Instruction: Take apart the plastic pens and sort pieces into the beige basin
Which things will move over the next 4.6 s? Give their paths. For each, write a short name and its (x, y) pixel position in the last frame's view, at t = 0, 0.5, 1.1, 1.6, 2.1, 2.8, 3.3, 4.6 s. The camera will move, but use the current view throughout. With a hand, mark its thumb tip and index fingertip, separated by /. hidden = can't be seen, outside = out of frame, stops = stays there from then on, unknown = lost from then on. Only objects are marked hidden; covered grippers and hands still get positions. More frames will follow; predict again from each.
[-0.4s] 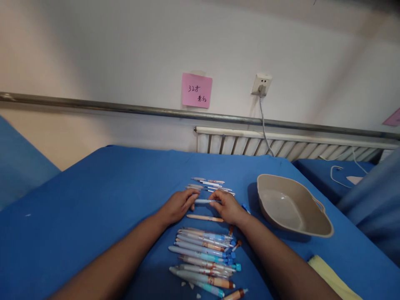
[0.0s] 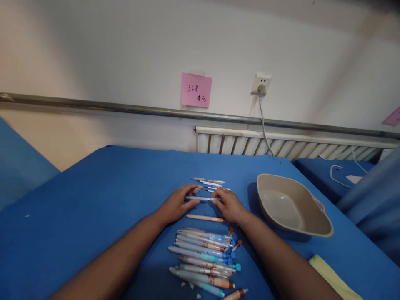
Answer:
cream and orange pen: (206, 218) (206, 218) (206, 218) (205, 204) (205, 203) (207, 197) (206, 198) (209, 195)
left hand: (197, 199)/(200, 191) (194, 199)/(197, 194) (196, 199)/(196, 197) (202, 209)/(203, 203) (201, 203)/(204, 197) (192, 194)/(196, 190) (199, 202)/(202, 195) (194, 200)/(197, 198)
right hand: (214, 201)/(212, 200) (220, 199)/(217, 197) (220, 196)/(218, 193) (212, 210)/(209, 208) (210, 205)/(211, 205) (218, 200)/(218, 200) (210, 204)/(209, 203) (219, 199)/(217, 196)

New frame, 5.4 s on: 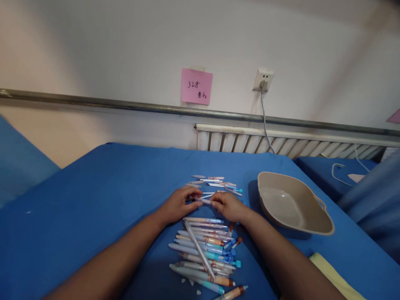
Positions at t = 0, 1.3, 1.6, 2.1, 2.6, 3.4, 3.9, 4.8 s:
pale gray pen: (206, 202) (205, 199) (206, 199) (209, 195) (210, 195) hidden hidden hidden
cream and blue pen: (204, 220) (204, 220) (204, 220) (204, 220) (204, 220) (205, 206) (206, 198) (206, 197)
left hand: (201, 202)/(202, 197) (199, 198)/(203, 193) (200, 201)/(205, 190) (198, 198)/(201, 197) (197, 197)/(199, 190) (196, 194)/(197, 192) (199, 199)/(201, 198) (199, 198)/(203, 190)
right hand: (212, 205)/(209, 207) (213, 204)/(212, 202) (212, 203)/(212, 201) (219, 199)/(217, 197) (221, 197)/(219, 196) (212, 208)/(209, 202) (213, 200)/(211, 201) (213, 199)/(212, 199)

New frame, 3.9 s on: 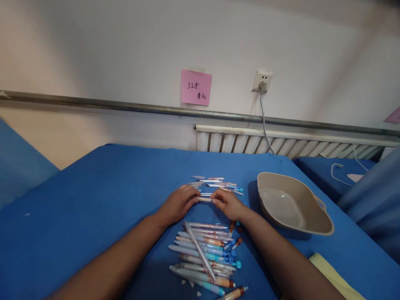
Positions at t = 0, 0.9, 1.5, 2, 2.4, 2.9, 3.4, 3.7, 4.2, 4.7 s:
pink patterned pen: (208, 226) (208, 226) (208, 226) (208, 226) (208, 226) (208, 226) (205, 211) (205, 201) stops
left hand: (199, 200)/(201, 199) (199, 199)/(203, 191) (193, 197)/(194, 196) (202, 204)/(204, 203) (203, 204)/(204, 199) (198, 197)/(200, 196) (197, 195)/(199, 195) (202, 204)/(204, 200) (200, 200)/(205, 193) (201, 203)/(205, 190)
right hand: (213, 201)/(211, 202) (213, 200)/(212, 199) (222, 198)/(220, 197) (213, 201)/(211, 200) (214, 200)/(212, 199) (220, 198)/(218, 194) (212, 214)/(208, 213) (212, 203)/(211, 204) stops

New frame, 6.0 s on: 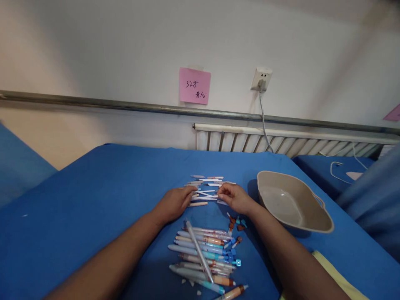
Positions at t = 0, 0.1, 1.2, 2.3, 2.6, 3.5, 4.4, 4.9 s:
pink patterned pen: (209, 197) (211, 195) (215, 197) (231, 199) hidden hidden hidden hidden
gray and white pen: (199, 251) (199, 251) (199, 251) (205, 230) (205, 203) (206, 199) (206, 199) (208, 196)
left hand: (193, 194)/(198, 192) (191, 192)/(194, 189) (191, 193)/(192, 188) (192, 192)/(195, 189) (200, 204)/(203, 197) (199, 200)/(203, 192) (197, 198)/(203, 192) (192, 201)/(194, 199)
right hand: (220, 197)/(220, 198) (223, 196)/(223, 198) (218, 198)/(217, 197) (202, 226)/(201, 223) (205, 205)/(208, 208) (210, 205)/(210, 204) (210, 202)/(210, 203) (220, 198)/(216, 196)

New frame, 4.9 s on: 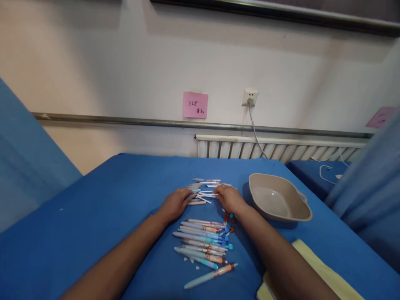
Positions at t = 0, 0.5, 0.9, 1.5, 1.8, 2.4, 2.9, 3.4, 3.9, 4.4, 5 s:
pen with dark blue end: hidden hidden hidden (205, 208) (205, 208) (202, 211) (202, 206) (204, 206) (208, 202) (210, 201) hidden
left hand: (193, 198)/(195, 197) (197, 204)/(198, 198) (198, 200)/(198, 201) (192, 208)/(194, 205) (189, 213)/(192, 208) (196, 215)/(199, 211) (195, 209)/(199, 201) (194, 209)/(199, 199) (189, 204)/(191, 197) (193, 208)/(195, 199) (192, 206)/(195, 202)
right hand: (217, 196)/(214, 195) (220, 199)/(217, 196) (218, 200)/(214, 197) (212, 213)/(211, 210) (214, 211)/(214, 208) (210, 212)/(207, 212) (210, 209)/(209, 208) (212, 208)/(210, 208) (222, 201)/(220, 201) (220, 202)/(218, 201) (221, 202)/(219, 197)

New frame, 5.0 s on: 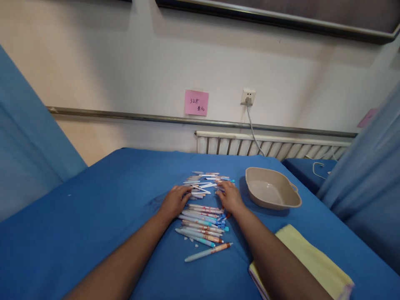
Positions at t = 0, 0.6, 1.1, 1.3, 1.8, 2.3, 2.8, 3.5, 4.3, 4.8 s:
white and pink pen: (206, 208) (203, 207) (204, 206) (204, 204) (201, 196) (201, 196) (202, 196) stops
left hand: (191, 194)/(193, 191) (189, 196)/(192, 194) (190, 197)/(194, 195) (191, 197)/(194, 195) (195, 199)/(197, 198) (193, 198)/(195, 187) (195, 199)/(197, 197) (193, 196)/(195, 196) (190, 193)/(190, 194) (193, 198)/(193, 195)
right hand: (218, 192)/(216, 187) (207, 211)/(208, 208) (209, 212)/(210, 208) (208, 207)/(209, 207) (209, 200)/(206, 201) (209, 200)/(207, 201) (208, 200)/(206, 200) (208, 199)/(206, 200) (215, 193)/(215, 194) (211, 199)/(210, 194)

